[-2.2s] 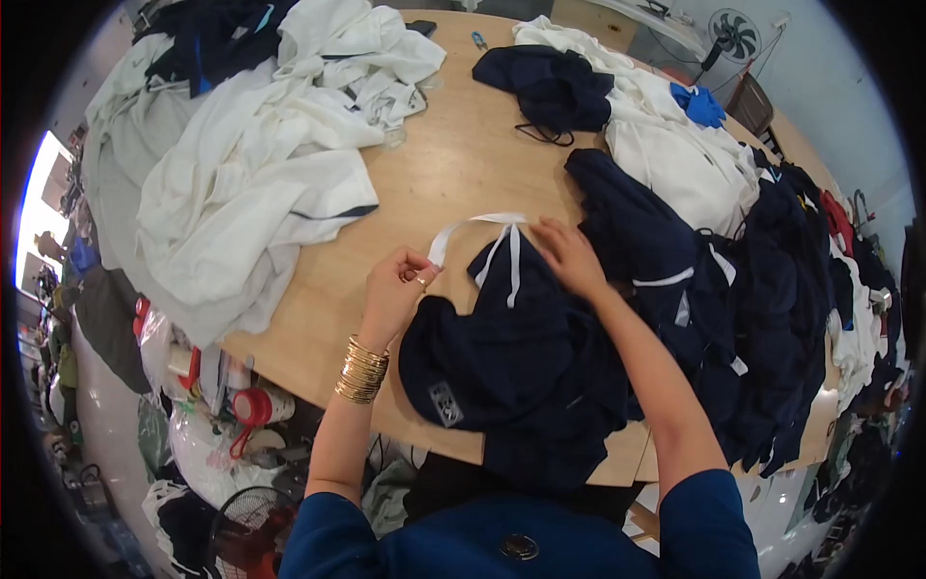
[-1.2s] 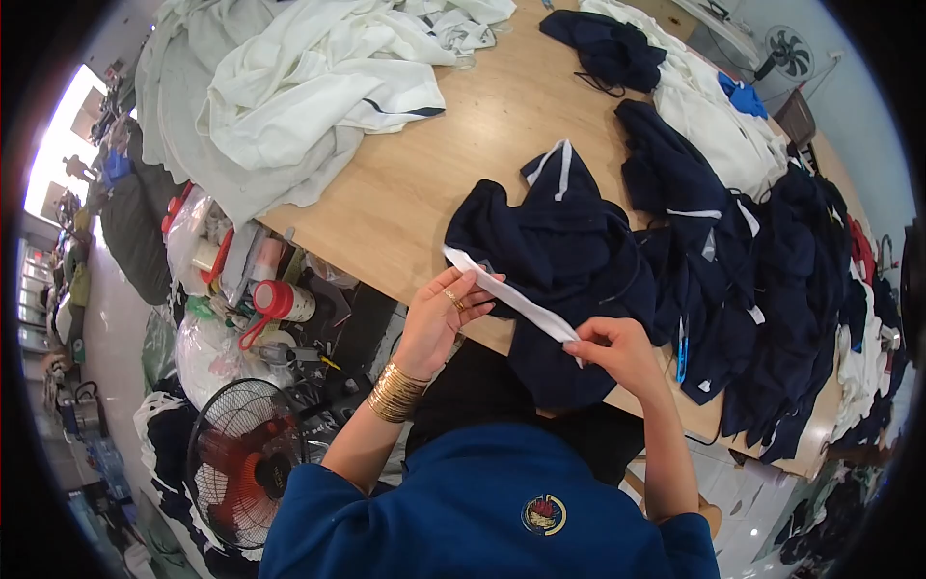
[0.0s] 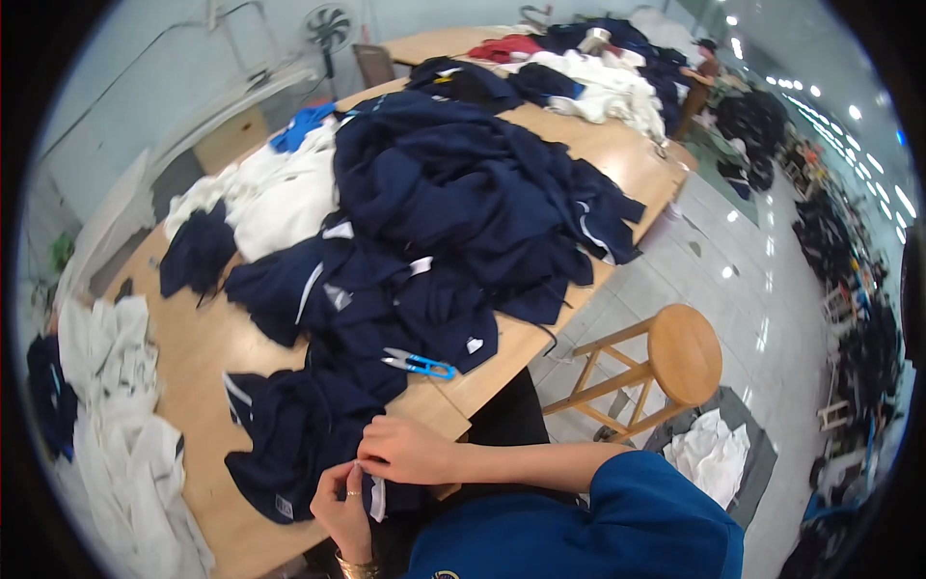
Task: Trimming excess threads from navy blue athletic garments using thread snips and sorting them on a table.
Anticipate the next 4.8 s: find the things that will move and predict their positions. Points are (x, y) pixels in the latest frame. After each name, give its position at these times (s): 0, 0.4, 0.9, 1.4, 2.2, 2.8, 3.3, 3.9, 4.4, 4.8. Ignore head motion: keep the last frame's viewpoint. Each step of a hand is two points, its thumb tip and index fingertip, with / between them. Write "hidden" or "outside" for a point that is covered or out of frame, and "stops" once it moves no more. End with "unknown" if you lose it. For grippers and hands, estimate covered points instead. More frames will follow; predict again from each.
white fabric strip: (376, 495) (385, 485) (393, 485) (394, 479) (353, 429) (256, 463) (202, 492) (208, 530) (197, 506) (192, 503)
thin white fabric tie: hidden hidden hidden hidden (398, 396) (423, 365) (570, 285) (526, 332) (516, 359) (462, 379)
left hand: (356, 468)/(354, 467) (372, 455)/(368, 453) (373, 453)/(371, 454) (351, 454)/(361, 460) (253, 472)/(259, 457) (168, 496)/(170, 497) (189, 480)/(184, 478) (239, 453)/(246, 450) (225, 495)/(206, 505) (203, 465)/(193, 467)
right hand: (368, 466)/(373, 459) (385, 452)/(387, 444) (383, 446)/(390, 439) (371, 428)/(366, 433) (438, 342)/(432, 347) (535, 282)/(539, 279) (593, 226)/(587, 223) (530, 252)/(524, 251) (497, 315)/(494, 315) (456, 334)/(454, 335)

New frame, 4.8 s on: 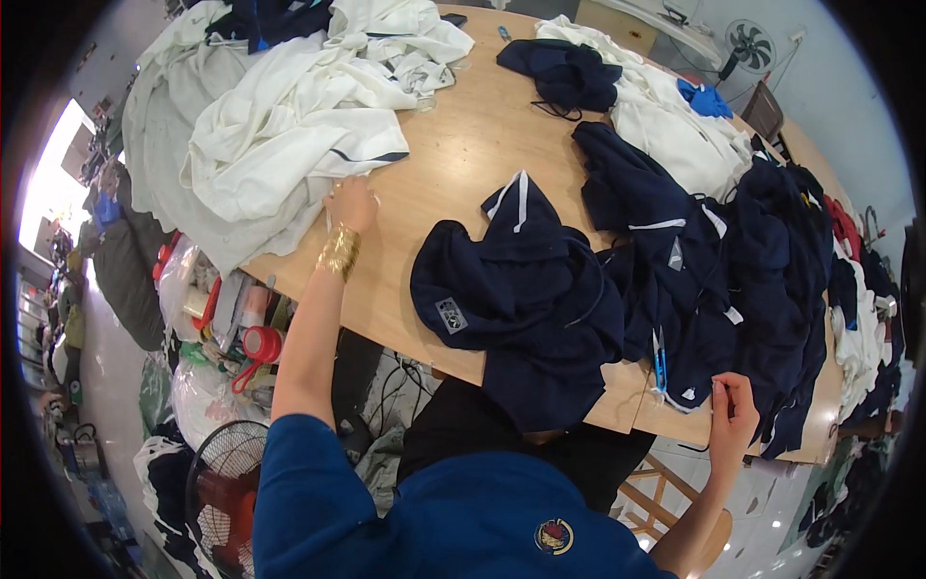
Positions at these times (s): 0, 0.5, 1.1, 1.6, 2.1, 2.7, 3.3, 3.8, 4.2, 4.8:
thin white fabric tie: (686, 408) (659, 365) (648, 388) (627, 408) (600, 406) (642, 350) (605, 361) hidden hidden hidden
navy garment with white stripe: (521, 297) (551, 308) (571, 329) (572, 315) (596, 327) (580, 354) (577, 357) (545, 311) (535, 318) (536, 301)
left hand: (379, 192)/(364, 182) (545, 321)/(548, 288) (581, 408)/(605, 343) (599, 382)/(603, 334) (600, 380)/(596, 329) (586, 340)/(587, 317) (580, 330)/(572, 330) (617, 357)/(604, 353) (628, 330)/(624, 277) (633, 310)/(589, 320)
right hand: (720, 384)/(718, 382) (660, 387)/(678, 352) (623, 373)/(640, 346) (606, 392)/(626, 370) (589, 394)/(601, 381) (640, 341)/(642, 328) (611, 371)/(612, 364) (616, 356)/(614, 342) (630, 303)/(623, 304) (608, 351)/(607, 343)

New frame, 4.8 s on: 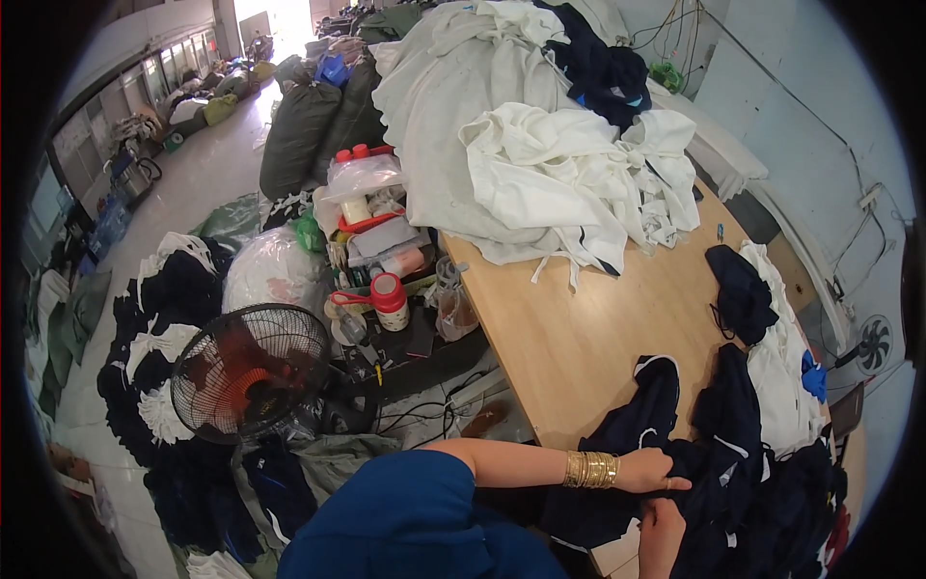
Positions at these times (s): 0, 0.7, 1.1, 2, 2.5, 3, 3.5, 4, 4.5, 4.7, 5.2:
thin white fabric tie: hidden (643, 468) (645, 482) (629, 479) (628, 491) (630, 487) (608, 508) (613, 487) (619, 497) (643, 512) (645, 511)
navy garment with white stripe: (629, 441) (643, 456) (650, 472) (656, 482) (660, 494) (675, 484) (674, 482) (674, 482) (674, 482) (674, 482) (661, 476)
left hand: (686, 488)/(647, 479) (627, 514)/(625, 508) (642, 501)/(636, 497) (610, 493)/(616, 490) (642, 467)/(649, 458) (619, 483)/(615, 489) (610, 500)/(606, 505) (608, 486)/(602, 495) (611, 494)/(605, 501) (619, 499)/(613, 502) (619, 497)/(613, 501)
right hand: (654, 503)/(656, 498) (626, 524)/(631, 522) (635, 522)/(640, 520) (627, 499)/(630, 498) (630, 490)/(634, 494) (639, 500)/(639, 503) (642, 493)/(628, 498) (625, 504)/(617, 488) (637, 506)/(625, 519) (697, 517)/(679, 542) (723, 523)/(704, 539)

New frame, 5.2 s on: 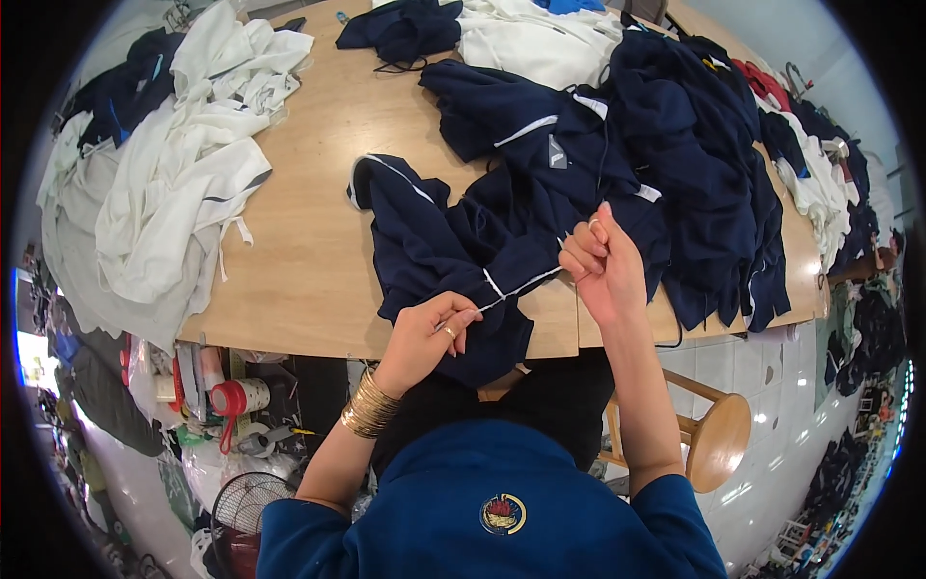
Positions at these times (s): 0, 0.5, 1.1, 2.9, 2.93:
thin white fabric tie: (505, 297) (498, 331) (449, 297) (497, 319) (494, 320)
navy garment with white stripe: (449, 275) (419, 269) (406, 264) (419, 262) (420, 262)
left hand: (469, 315)/(473, 320) (496, 316)/(509, 309) (465, 315)/(471, 317) (492, 321)/(490, 325) (483, 320)/(479, 322)
right hand: (607, 205)/(607, 243) (444, 411)/(468, 402) (489, 310)/(480, 299) (528, 336)/(536, 336) (532, 338)/(539, 338)

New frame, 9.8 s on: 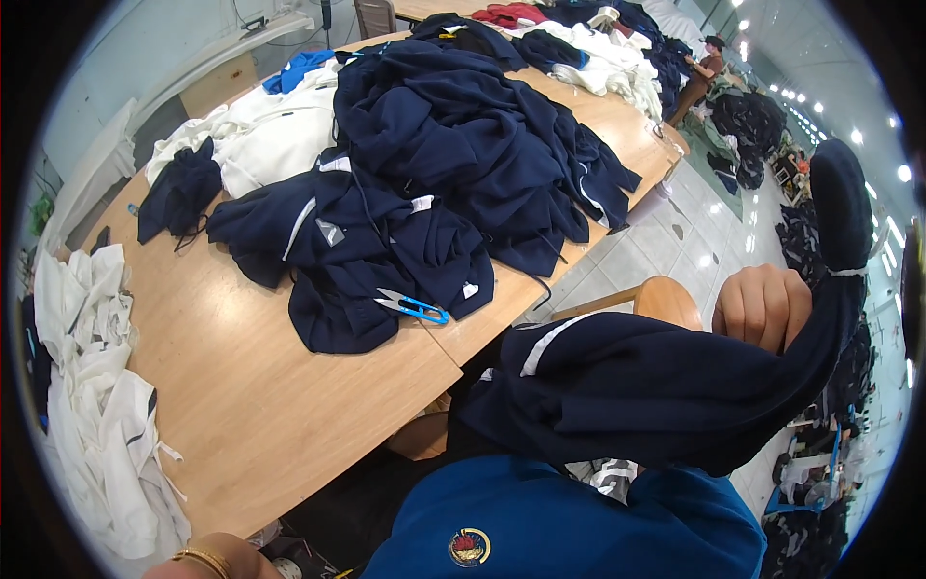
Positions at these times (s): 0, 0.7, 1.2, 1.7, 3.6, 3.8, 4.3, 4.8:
thin white fabric tie: (846, 272) (847, 272) (844, 278) (840, 272) (826, 265) (833, 274) (834, 277) (826, 274)
navy garment with white stripe: (680, 384) (679, 395) (680, 402) (671, 404) (658, 397) (664, 402) (670, 396) (662, 397)
right hand: (794, 357)/(787, 351) (800, 354)/(782, 350) (786, 355)/(781, 354) (786, 347)/(776, 349) (777, 345)/(763, 341) (782, 352)/(766, 345) (784, 352)/(768, 348) (781, 344)/(766, 345)

